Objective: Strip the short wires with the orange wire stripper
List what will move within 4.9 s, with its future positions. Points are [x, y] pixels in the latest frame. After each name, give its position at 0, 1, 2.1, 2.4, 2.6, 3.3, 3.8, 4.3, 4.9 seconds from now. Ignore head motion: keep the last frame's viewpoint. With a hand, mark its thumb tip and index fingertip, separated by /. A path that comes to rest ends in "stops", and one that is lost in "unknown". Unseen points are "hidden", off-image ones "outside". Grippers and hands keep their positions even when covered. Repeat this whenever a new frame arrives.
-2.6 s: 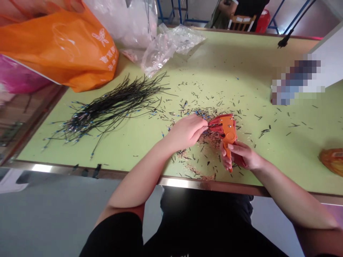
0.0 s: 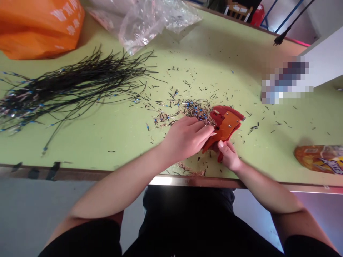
orange wire stripper: [226, 126] [225, 123] [225, 124] [225, 124] [225, 125] [231, 122] [225, 130] [223, 131] [252, 121]
short black wire: hidden [213, 126] [215, 129] [216, 129] [216, 129] [215, 126] [208, 119] [206, 123] hidden
left hand: [213, 132]/[207, 135] [209, 126]/[203, 129] [212, 130]/[206, 134] [210, 131]/[207, 135] [210, 132]/[207, 136] [210, 126]/[206, 128] [205, 121]/[203, 121] [204, 122]/[198, 127] [193, 108]/[189, 118]
right hand: [217, 142]/[210, 140] [209, 144]/[208, 141] [218, 140]/[207, 133] [224, 136]/[210, 139] [224, 137]/[211, 146] [226, 133]/[219, 144] [236, 141]/[212, 149] [223, 139]/[217, 153] [243, 132]/[231, 140]

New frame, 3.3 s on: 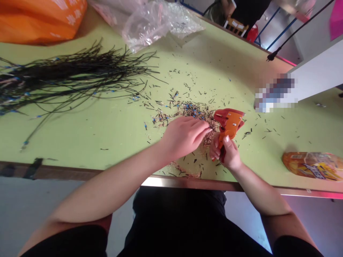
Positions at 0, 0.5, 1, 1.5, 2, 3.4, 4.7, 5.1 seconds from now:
orange wire stripper: [229, 126] [223, 134] [221, 134] [248, 127] [216, 133] hidden [232, 123] [230, 121]
short black wire: [213, 129] [207, 122] [205, 125] hidden hidden hidden hidden hidden
left hand: [209, 129]/[205, 131] [204, 123]/[202, 124] [204, 125]/[196, 129] [193, 110]/[189, 119] [199, 131]/[203, 132] [207, 132]/[203, 137] [93, 85]/[86, 77] [102, 89]/[99, 81]
right hand: [224, 136]/[216, 147] [233, 144]/[209, 151] [221, 141]/[214, 155] [240, 136]/[228, 143] [217, 147]/[203, 143] unknown

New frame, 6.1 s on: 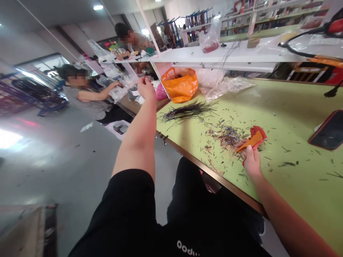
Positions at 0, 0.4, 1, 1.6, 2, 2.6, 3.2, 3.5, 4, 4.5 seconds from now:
orange wire stripper: [254, 139] [257, 139] [265, 139] [277, 131] [302, 125] [288, 129] [277, 129] [257, 133] [253, 134] [258, 137]
left hand: [144, 75]/[147, 75] [191, 108]/[193, 107] [229, 138]/[233, 140] [224, 133]/[226, 134] [223, 132]/[225, 133] [224, 133]/[226, 134] [222, 132]/[224, 133] [223, 134]/[226, 135] [234, 139]/[236, 138] [231, 139]/[232, 140]
right hand: [248, 144]/[242, 142] [251, 144]/[244, 142] [253, 140]/[250, 141] [278, 140]/[279, 136] [302, 137]/[305, 132] [287, 140]/[290, 135] [272, 138]/[272, 135] [245, 136]/[245, 136] [241, 138]/[241, 137] [244, 141]/[244, 142]

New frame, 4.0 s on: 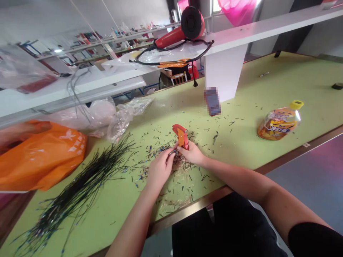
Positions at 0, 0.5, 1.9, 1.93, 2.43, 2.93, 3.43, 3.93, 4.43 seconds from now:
orange wire stripper: [181, 136] [185, 137] [180, 150] [180, 149] [179, 151] [183, 147] stops
left hand: [172, 155]/[173, 151] [170, 157]/[173, 155] [158, 155]/[164, 153] [158, 155]/[164, 153] [163, 155]/[168, 155] [139, 156]/[148, 158] [161, 156]/[165, 153] [171, 161]/[175, 160] [173, 162]/[176, 161]
right hand: [176, 148]/[175, 147] [178, 150]/[180, 150] [183, 152]/[185, 166] [183, 152]/[185, 166] [177, 154]/[185, 168] [189, 148]/[190, 160] [183, 157]/[176, 162] [186, 150]/[180, 161] [186, 149]/[180, 164]

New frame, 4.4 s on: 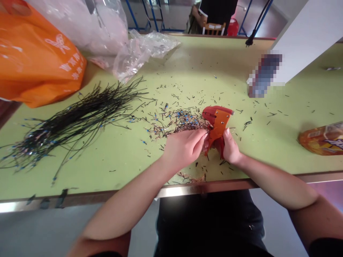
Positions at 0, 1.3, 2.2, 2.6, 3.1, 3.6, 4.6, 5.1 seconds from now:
orange wire stripper: [218, 125] [212, 128] [210, 128] [210, 127] [219, 126] [227, 116] [219, 121] [223, 122]
short black wire: [210, 131] [195, 120] [194, 121] [193, 122] hidden hidden hidden hidden
left hand: [204, 135]/[205, 136] [189, 122]/[190, 125] [186, 123]/[187, 127] [187, 124]/[187, 128] [183, 123]/[189, 127] [178, 113]/[182, 115] [196, 131]/[200, 132] [202, 137]/[205, 136]
right hand: [227, 127]/[206, 140] [225, 118]/[209, 145] [217, 124]/[209, 147] [215, 126]/[212, 147] [227, 135]/[215, 152] [223, 123]/[210, 127] [217, 128]/[207, 135] [223, 127]/[211, 143]

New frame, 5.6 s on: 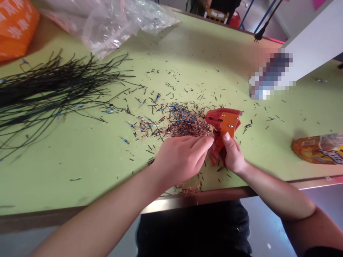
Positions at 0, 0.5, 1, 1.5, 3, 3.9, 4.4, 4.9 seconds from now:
orange wire stripper: [226, 127] [225, 125] [217, 134] [217, 134] [224, 129] stops
short black wire: [215, 137] [200, 121] [197, 123] [197, 126] hidden hidden hidden hidden
short black wire: hidden hidden hidden hidden [208, 134] [209, 137] [212, 139] [214, 141]
left hand: [205, 145]/[210, 144] [192, 124]/[195, 125] [191, 122]/[191, 128] [189, 125]/[189, 132] [201, 137]/[201, 140] [201, 139]/[200, 145] [204, 143]/[204, 147] [206, 145]/[205, 149]
right hand: [225, 132]/[215, 150] [235, 123]/[215, 146] [227, 132]/[209, 155] [215, 136]/[213, 158] [226, 134]/[207, 145] [224, 136]/[206, 140] [225, 136]/[206, 148] [224, 135]/[213, 156]

